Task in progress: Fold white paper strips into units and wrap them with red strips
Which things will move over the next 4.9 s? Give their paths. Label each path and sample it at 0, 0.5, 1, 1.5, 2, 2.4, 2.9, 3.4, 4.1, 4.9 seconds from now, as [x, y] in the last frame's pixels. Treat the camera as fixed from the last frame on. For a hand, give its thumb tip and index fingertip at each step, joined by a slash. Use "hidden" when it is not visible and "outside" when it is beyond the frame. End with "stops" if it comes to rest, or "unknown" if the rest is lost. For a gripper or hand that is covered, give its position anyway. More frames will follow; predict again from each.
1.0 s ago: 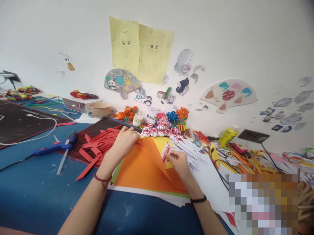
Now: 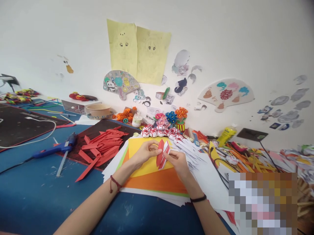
bundle of red and white folded paper strips: [165, 155] [164, 156] [163, 156] [163, 156] [194, 142] [195, 142] [185, 144] [180, 146] [176, 149] [177, 148]
red paper strip: [160, 153] [161, 153] [161, 154] [161, 155] [193, 140] [195, 140] [184, 142] [180, 144] [174, 147] [176, 146]
white folded paper strip: hidden hidden hidden hidden hidden hidden [173, 149] [169, 156] [165, 148] [166, 147]
left hand: [165, 151]/[162, 148] [164, 151]/[164, 154] [163, 153]/[160, 154] [163, 153]/[160, 157] [173, 155]/[175, 157] [177, 156]/[178, 156] [172, 156]/[170, 157] [166, 155]/[164, 157] [166, 145]/[164, 147] [163, 147]/[164, 151]
right hand: [165, 153]/[161, 155] [164, 154]/[164, 159] [163, 153]/[165, 160] [163, 154]/[168, 162] [196, 143]/[197, 150] [198, 142]/[199, 151] [187, 144]/[190, 152] [183, 145]/[182, 149] [177, 147]/[176, 150] [178, 146]/[177, 148]

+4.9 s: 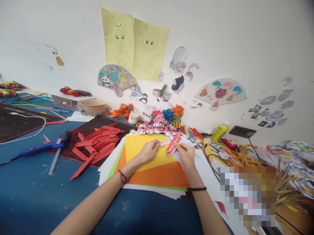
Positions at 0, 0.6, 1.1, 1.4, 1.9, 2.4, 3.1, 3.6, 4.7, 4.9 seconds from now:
bundle of red and white folded paper strips: [173, 144] [165, 148] [166, 148] [166, 148] [166, 149] [165, 151] [165, 151] [164, 152] [165, 150] [161, 153]
white folded paper strip: [162, 144] [161, 143] [162, 146] [159, 144] [163, 148] [163, 149] [163, 151] [162, 152] [163, 152] [159, 155]
left hand: [160, 144]/[161, 148] [160, 147]/[160, 146] [165, 144]/[166, 146] [164, 143]/[162, 144] [167, 147]/[163, 146] [168, 149]/[163, 148] [168, 149]/[164, 151] [168, 152]/[163, 152] [150, 149]/[149, 150] [104, 150]/[103, 154]
right hand: [175, 142]/[174, 145] [165, 147]/[169, 154] [166, 146]/[171, 154] [167, 146]/[171, 153] [166, 147]/[166, 151] [165, 149]/[167, 154] [167, 148]/[168, 154] [166, 149]/[166, 156] [165, 147]/[167, 155] [162, 149]/[165, 158]

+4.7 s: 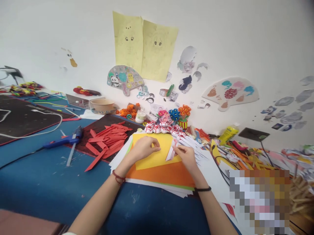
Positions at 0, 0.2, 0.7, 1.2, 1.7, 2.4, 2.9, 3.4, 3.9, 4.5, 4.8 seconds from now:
bundle of red and white folded paper strips: [172, 149] [168, 152] [165, 154] [164, 154] [172, 147] [170, 149] [170, 149] [169, 150] [174, 149] [178, 147] [177, 147]
white folded paper strip: [170, 151] [166, 153] [163, 156] [162, 155] hidden hidden hidden hidden hidden hidden hidden
red paper strip: [96, 160] [94, 159] [88, 157] [142, 137] [171, 140] [167, 144] [167, 143] [169, 141] [165, 153] [169, 153] [168, 153]
left hand: [158, 148]/[157, 148] [115, 146]/[114, 150] [97, 158]/[93, 163] [140, 144]/[140, 146] [168, 144]/[170, 141] [169, 146]/[169, 147] [164, 145]/[166, 148] [167, 145]/[169, 145] [163, 150]/[161, 155] [166, 150]/[163, 155] [165, 149]/[163, 152]
right hand: [173, 147]/[174, 154] [170, 148]/[173, 157] [167, 151]/[169, 159] [166, 151]/[168, 159] [175, 144]/[176, 154] [171, 146]/[175, 155] [171, 146]/[175, 156] [170, 147]/[170, 154] [177, 143]/[176, 151] [182, 142]/[179, 142] [182, 141]/[178, 142]

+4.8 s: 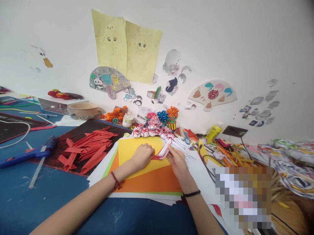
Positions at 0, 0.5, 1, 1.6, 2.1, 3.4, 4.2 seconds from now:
red paper strip: [156, 157] [160, 158] [159, 159] [160, 158] [157, 159] [157, 149] [156, 149]
left hand: [153, 154]/[151, 157] [161, 157]/[157, 156] [152, 158]/[154, 160] [155, 159]/[154, 162] [153, 157]/[152, 161] [160, 151]/[156, 152] [159, 150]/[156, 151]
right hand: [168, 145]/[165, 146] [172, 143]/[169, 145] [171, 143]/[169, 146] [170, 143]/[168, 146] [168, 145]/[166, 150] [162, 148]/[165, 156] [162, 148]/[166, 157]

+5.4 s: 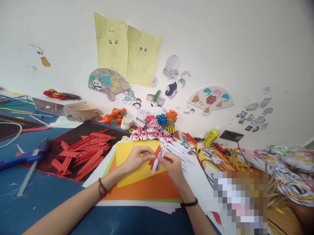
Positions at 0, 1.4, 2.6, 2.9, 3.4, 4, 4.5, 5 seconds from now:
red paper strip: [155, 155] [154, 160] [149, 150] [150, 155] [150, 155] [149, 156] [150, 161] [153, 160]
left hand: [157, 157]/[155, 158] [158, 161]/[154, 164] [150, 151]/[149, 156] [151, 155]/[149, 160] [152, 156]/[149, 160] [152, 156]/[146, 163] [156, 162]/[148, 166] [157, 163]/[152, 164]

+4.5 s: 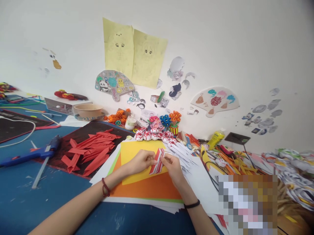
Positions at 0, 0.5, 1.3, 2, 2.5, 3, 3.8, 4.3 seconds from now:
right hand: [160, 156]/[157, 158] [162, 155]/[162, 161] [161, 157]/[160, 162] [161, 158]/[158, 164] [160, 160]/[156, 159] [159, 159]/[157, 166] [156, 161]/[157, 167] [158, 159]/[158, 165]

